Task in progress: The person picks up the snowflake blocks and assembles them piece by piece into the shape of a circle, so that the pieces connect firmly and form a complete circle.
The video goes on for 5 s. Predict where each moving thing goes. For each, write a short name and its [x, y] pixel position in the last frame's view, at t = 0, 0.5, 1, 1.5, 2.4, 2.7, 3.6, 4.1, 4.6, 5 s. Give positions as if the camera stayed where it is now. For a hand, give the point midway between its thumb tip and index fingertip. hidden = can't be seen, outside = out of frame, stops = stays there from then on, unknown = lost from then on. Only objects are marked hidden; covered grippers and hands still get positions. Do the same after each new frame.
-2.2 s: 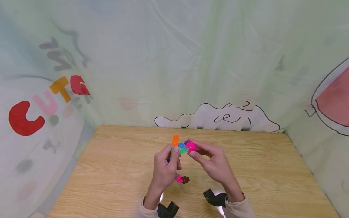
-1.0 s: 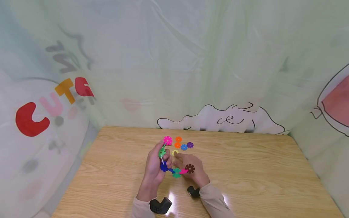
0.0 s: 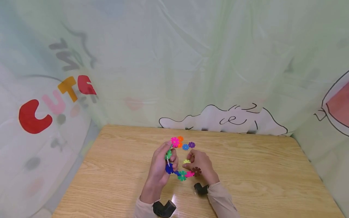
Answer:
multicolored snowflake block chain: [170, 169] [171, 171] [174, 174] [176, 177] [167, 173] [165, 173] [170, 176] [172, 177] stops
yellow snowflake block: [187, 162] [192, 145] [191, 146] [190, 149] [179, 145] [170, 143] [176, 145] [178, 147] [178, 147] [181, 150]
purple snowflake block: [191, 145] [191, 145] [191, 145] [191, 145] [191, 145] [191, 145] [193, 152] [196, 154] [207, 148] [195, 144]
left hand: [179, 145] [182, 147] [186, 149] [189, 152] [179, 148] [171, 148] [178, 148] [180, 148] [179, 148] [184, 152]
right hand: [194, 162] [199, 147] [199, 148] [198, 149] [200, 143] [206, 141] [204, 153] [202, 154] [210, 149] [203, 144]

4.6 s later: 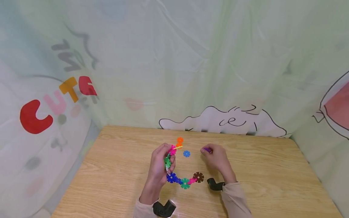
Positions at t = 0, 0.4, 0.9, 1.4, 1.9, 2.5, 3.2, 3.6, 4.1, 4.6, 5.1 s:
multicolored snowflake block chain: [172, 178] [172, 179] [177, 181] [181, 183] [175, 179] [172, 175] [179, 175] [179, 177] [182, 180] [183, 183] [180, 180]
yellow snowflake block: [178, 148] [182, 151] [184, 155] [187, 157] [180, 149] [164, 143] [165, 147] [169, 148] [175, 150] stops
purple snowflake block: [207, 149] [195, 144] [195, 152] [197, 154] [188, 146] [169, 138] [168, 141] [173, 141] [179, 144] [184, 148] [178, 144]
light blue snowflake block: [187, 154] [187, 154] [187, 154] [187, 154] [187, 154] [186, 153] [189, 160] [192, 152] [192, 144] [191, 148] [186, 144]
left hand: [180, 149] [184, 152] [186, 155] [188, 158] [182, 151] [170, 142] [172, 145] [177, 145] [183, 146] [189, 149] [181, 147]
right hand: [209, 150] [203, 145] [203, 151] [203, 154] [201, 143] [194, 154] [196, 160] [200, 155] [199, 147] [198, 151] [196, 147]

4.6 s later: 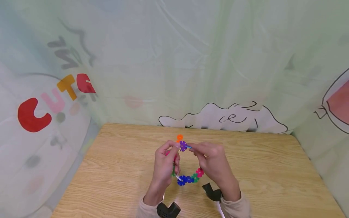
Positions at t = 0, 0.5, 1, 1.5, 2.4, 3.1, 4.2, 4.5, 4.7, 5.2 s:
multicolored snowflake block chain: [182, 180] [179, 177] [173, 172] [178, 175] [176, 175] [177, 177] [179, 177] [178, 177] [175, 175] [174, 173]
yellow snowflake block: [173, 148] [173, 148] [161, 144] [167, 146] [167, 146] [169, 148] hidden hidden [163, 146] [160, 145]
purple snowflake block: [183, 146] [176, 142] [165, 138] [171, 140] [170, 140] [173, 142] [176, 143] [173, 143] [167, 141] [164, 140]
light blue snowflake block: [189, 147] [184, 143] [171, 137] [178, 140] [177, 139] [180, 143] [182, 143] [179, 142] [173, 140] [170, 138]
orange snowflake block: [178, 143] [178, 143] [178, 143] [180, 142] [190, 145] [188, 142] [188, 142] [186, 142] [180, 139] [175, 137]
left hand: [188, 147] [180, 144] [170, 142] [175, 143] [175, 142] [178, 144] [182, 145] [178, 145] [172, 143] [170, 141]
right hand: [197, 149] [195, 144] [195, 143] [185, 149] [198, 145] [197, 141] [197, 141] [196, 141] [201, 135] [189, 141]

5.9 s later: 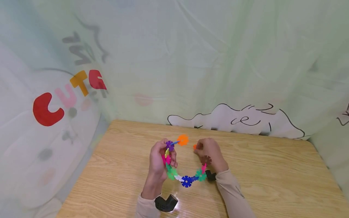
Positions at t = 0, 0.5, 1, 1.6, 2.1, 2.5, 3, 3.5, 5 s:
multicolored snowflake block chain: [187, 181] [186, 186] [189, 181] [193, 180] [193, 180] [189, 180] [191, 179] [191, 173] [195, 178]
purple snowflake block: [170, 146] [171, 149] [172, 151] [174, 152] [169, 148] [169, 150] [166, 148] [168, 148] [163, 153]
light blue snowflake block: [176, 142] [177, 145] [176, 145] [180, 146] [181, 147] [182, 148] [179, 147] [171, 144] [176, 155]
orange snowflake block: [183, 140] [183, 142] [183, 143] [184, 143] [186, 143] [187, 145] [184, 144] [176, 139] [182, 149]
orange snowflake block: [195, 147] [198, 148] [201, 150] [196, 144] [194, 145] [193, 148] [192, 147] [183, 140] [192, 153]
left hand: [176, 147] [181, 145] [185, 144] [188, 145] [190, 144] [191, 145] [188, 145] [176, 146] [185, 152]
right hand: [204, 150] [204, 149] [209, 151] [202, 146] [202, 149] [201, 151] [199, 148] [213, 145] [212, 160]

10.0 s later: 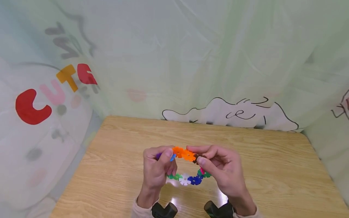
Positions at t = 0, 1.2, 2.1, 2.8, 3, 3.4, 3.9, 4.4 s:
multicolored snowflake block chain: [193, 180] [193, 182] [192, 182] [195, 178] [193, 175] [191, 177] [194, 178] [191, 173]
yellow snowflake block: hidden hidden hidden hidden hidden [177, 155] [186, 152] [185, 151]
purple snowflake block: [159, 156] [158, 159] [158, 162] [164, 155] [172, 151] [179, 150] [188, 149] [188, 148]
light blue snowflake block: [173, 157] [174, 161] [174, 162] [179, 154] [177, 147] [186, 148] [196, 151] [196, 150]
orange snowflake block: [178, 152] [179, 156] [179, 156] [184, 149] [185, 144] [193, 146] [204, 152] [203, 152]
orange snowflake block: [189, 156] [190, 160] [190, 160] [194, 152] [195, 148] [199, 152] [207, 157] [206, 157]
left hand: [183, 153] [183, 156] [184, 156] [189, 148] [186, 137] [187, 145] [194, 148] [190, 147]
right hand: [209, 162] [211, 167] [210, 167] [211, 158] [210, 149] [212, 155] [219, 163] [221, 160]

